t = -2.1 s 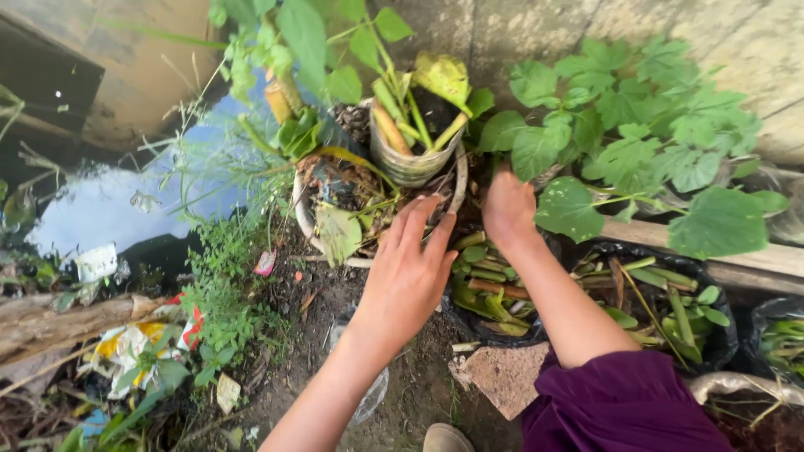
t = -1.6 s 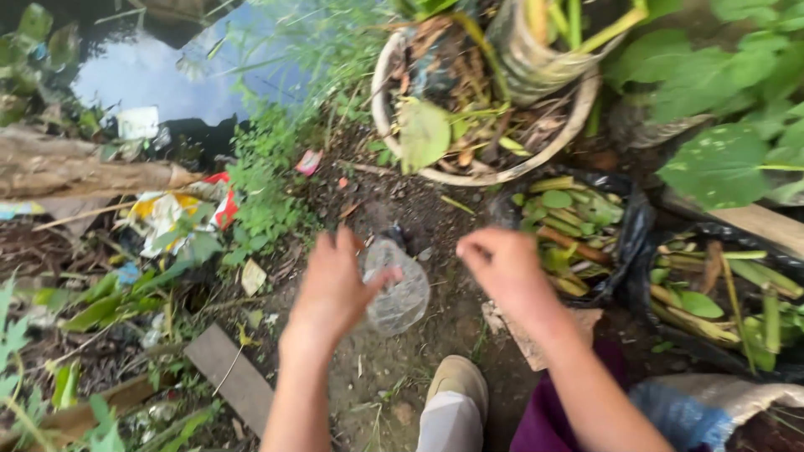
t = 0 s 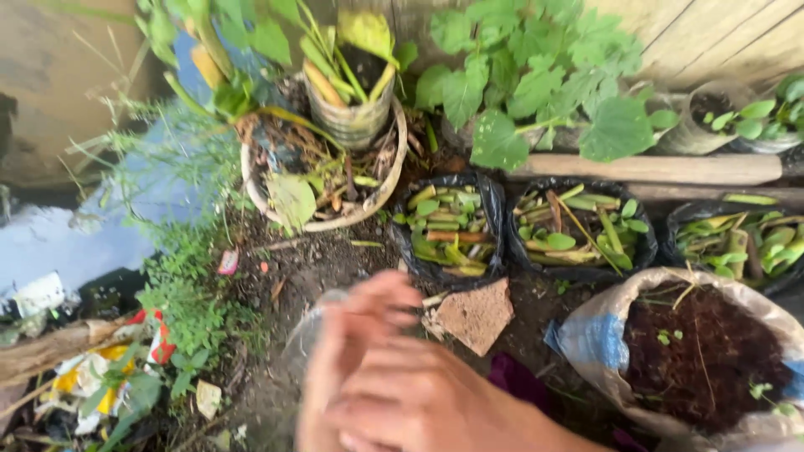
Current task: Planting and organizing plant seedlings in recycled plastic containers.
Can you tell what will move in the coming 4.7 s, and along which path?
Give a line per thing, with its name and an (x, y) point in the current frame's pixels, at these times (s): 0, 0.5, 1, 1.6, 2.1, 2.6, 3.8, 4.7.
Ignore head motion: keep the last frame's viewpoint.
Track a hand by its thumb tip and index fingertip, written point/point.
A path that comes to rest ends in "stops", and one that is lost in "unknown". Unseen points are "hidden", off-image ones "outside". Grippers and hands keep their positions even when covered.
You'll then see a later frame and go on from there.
broad-leaved vine seedling: (555, 132) (555, 132) (555, 132) (539, 94) (538, 97) (497, 116) (524, 117) (524, 117)

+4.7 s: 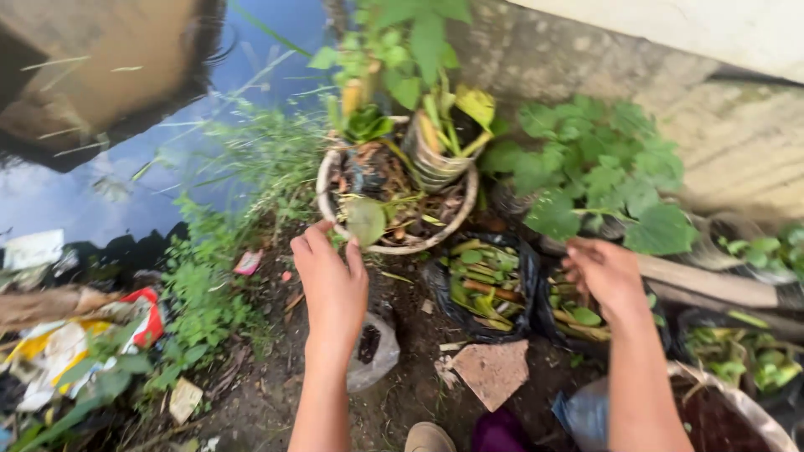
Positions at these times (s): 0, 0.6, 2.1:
left hand: (353, 243)/(324, 223) (514, 288)/(507, 278) (526, 293)/(558, 246)
right hand: (572, 251)/(568, 246) (564, 268)/(561, 253) (603, 279)/(676, 240)

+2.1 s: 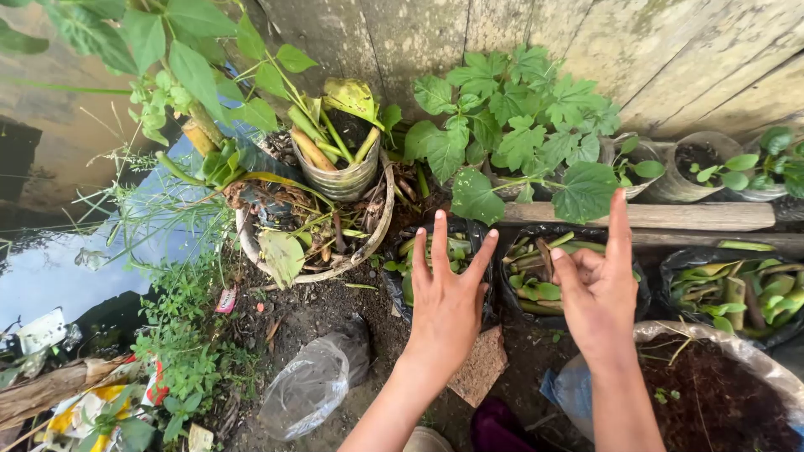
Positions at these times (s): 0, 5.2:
left hand: (477, 287)/(493, 234) (522, 377)/(540, 349)
right hand: (556, 256)/(627, 197) (418, 339)/(412, 335)

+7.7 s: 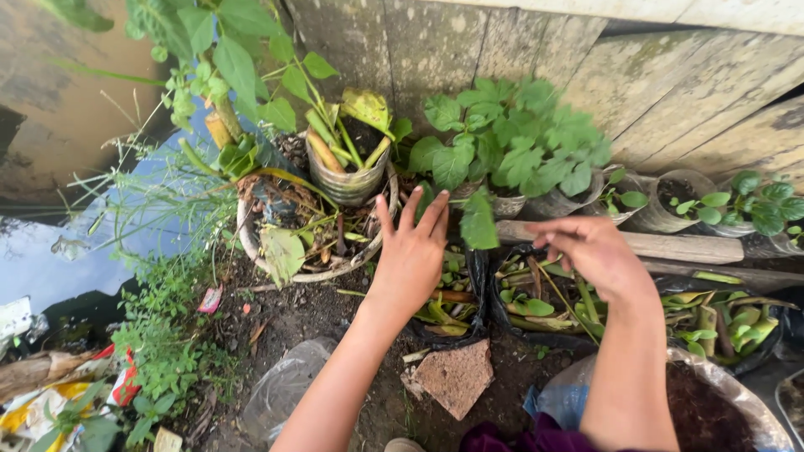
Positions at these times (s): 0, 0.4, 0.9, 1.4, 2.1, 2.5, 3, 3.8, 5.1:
broad-leaved vine seedling: (465, 213) (471, 213) (492, 203) (502, 200) (519, 197) (519, 197) (504, 150) (508, 157) (470, 125)
left hand: (428, 249)/(439, 204) (431, 248)/(445, 208) (441, 238)/(458, 198) (441, 242)/(463, 203) (440, 233)/(462, 182) (449, 218)/(476, 197) (437, 216)/(472, 183) (480, 263)/(496, 242) (443, 184)/(468, 155)
right hand: (548, 239)/(529, 227) (540, 277)/(528, 268) (491, 300)/(486, 289) (506, 281)/(501, 269) (523, 278)/(518, 265) (521, 231)/(510, 215) (522, 190)/(508, 163) (523, 190)/(512, 173) (526, 177)/(509, 147)

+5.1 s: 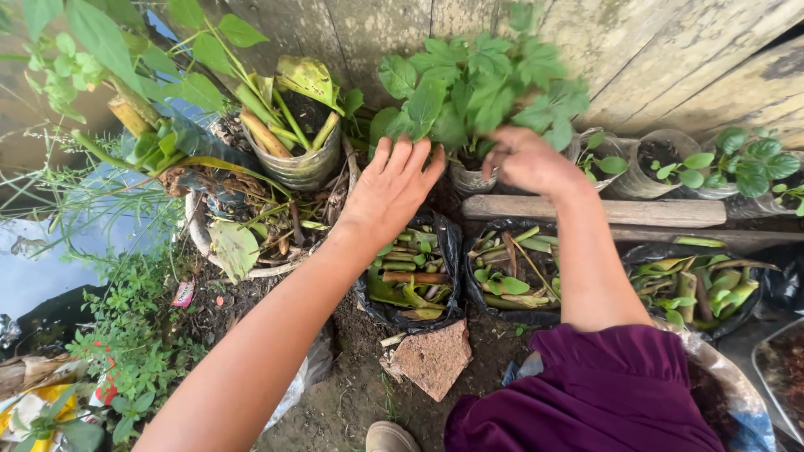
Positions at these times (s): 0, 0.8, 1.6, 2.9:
broad-leaved vine seedling: (433, 113) (406, 139) (408, 143) (437, 140)
left hand: (408, 182)/(433, 148) (406, 191)/(428, 153) (399, 205)/(421, 152) (360, 270)/(356, 229)
right hand: (501, 166)/(482, 132) (468, 159)/(474, 126) (512, 194)/(491, 149) (457, 310)/(451, 298)

